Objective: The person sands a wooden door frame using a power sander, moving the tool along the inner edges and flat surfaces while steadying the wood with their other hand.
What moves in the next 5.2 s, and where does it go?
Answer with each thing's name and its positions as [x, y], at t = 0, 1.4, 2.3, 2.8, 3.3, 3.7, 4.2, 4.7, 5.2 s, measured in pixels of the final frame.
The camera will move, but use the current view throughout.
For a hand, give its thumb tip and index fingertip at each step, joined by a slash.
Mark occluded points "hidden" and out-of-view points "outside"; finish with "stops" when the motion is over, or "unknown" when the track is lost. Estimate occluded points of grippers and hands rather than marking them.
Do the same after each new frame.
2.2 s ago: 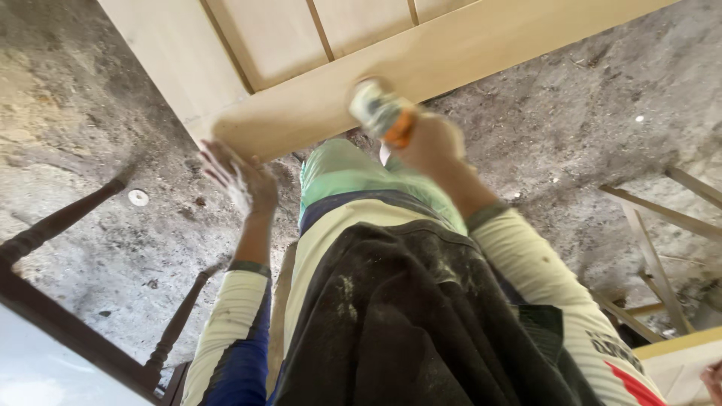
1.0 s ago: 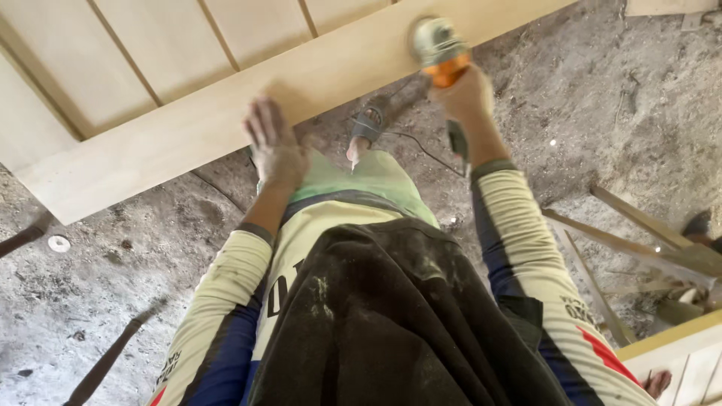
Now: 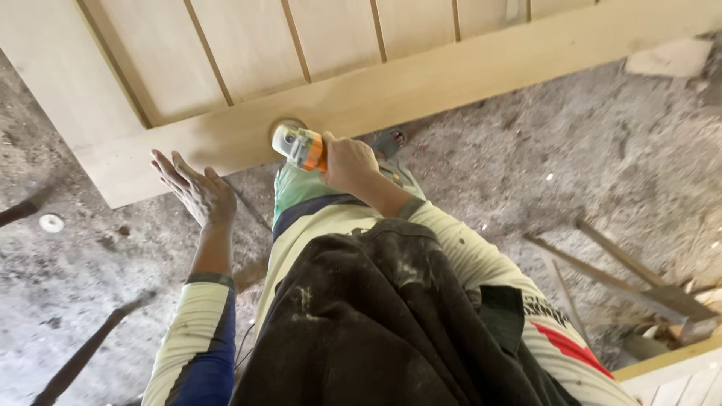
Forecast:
orange and grey power sander: [311, 151] [432, 138] [428, 190] [467, 260] [306, 159] [137, 194] [128, 230] [150, 227] [166, 224]
black power cord: hidden hidden hidden hidden [351, 213] [294, 249] [330, 234] stops
left hand: [207, 170]/[173, 152] [229, 156]/[223, 141] [327, 126]/[327, 106] [325, 137]/[327, 111] [278, 254]/[287, 247] [240, 344]/[243, 345] [285, 340]/[289, 338] [282, 344]/[286, 339] [276, 336]/[281, 329]
right hand: [326, 169]/[330, 147] [417, 154]/[425, 119] [423, 191]/[429, 173] [471, 261]/[463, 239] [291, 150]/[293, 128] [134, 208]/[147, 201] [130, 243]/[134, 233] [149, 240]/[157, 228] [167, 238]/[173, 226]

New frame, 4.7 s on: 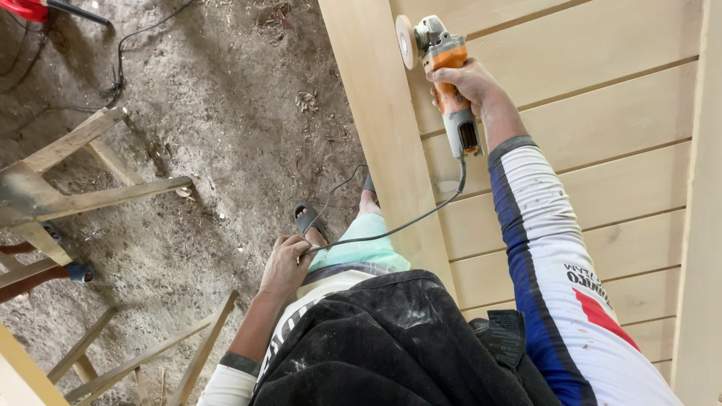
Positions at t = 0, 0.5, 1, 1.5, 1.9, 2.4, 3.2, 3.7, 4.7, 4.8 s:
orange and grey power sander: [450, 81] [451, 104] [453, 129] [455, 148] [441, 166] [454, 187] [491, 324] [370, 347] [462, 317] [475, 297]
black power cord: [389, 232] [394, 233] [396, 238] [398, 242] [390, 244] [380, 219] hidden hidden hidden hidden
left hand: [314, 253]/[313, 250] [317, 240]/[317, 236] [316, 228]/[314, 226] [321, 219]/[316, 219] [318, 219]/[314, 216] [343, 211]/[342, 193] [488, 207]/[510, 206] [501, 197]/[512, 198] [458, 122]/[478, 106] [468, 96]/[495, 72]
right hand: [433, 76]/[436, 73] [433, 102]/[436, 97] [435, 128]/[439, 123] [440, 148]/[443, 143] [426, 164]/[428, 158] [441, 193]/[443, 187] [471, 332]/[474, 326] [376, 343]/[376, 337] [463, 313]/[470, 304] [474, 289]/[481, 284]

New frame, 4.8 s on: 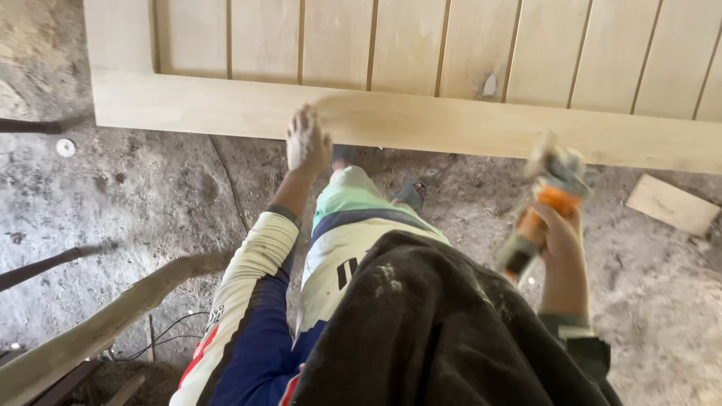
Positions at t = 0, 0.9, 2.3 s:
orange and grey power sander: [548, 208] [460, 141] [416, 129]
left hand: [328, 138]/[316, 112] [324, 117]/[309, 83] [295, 68]/[249, 33]
right hand: [532, 205]/[540, 189] [452, 161]/[477, 143] [408, 153]/[431, 139]

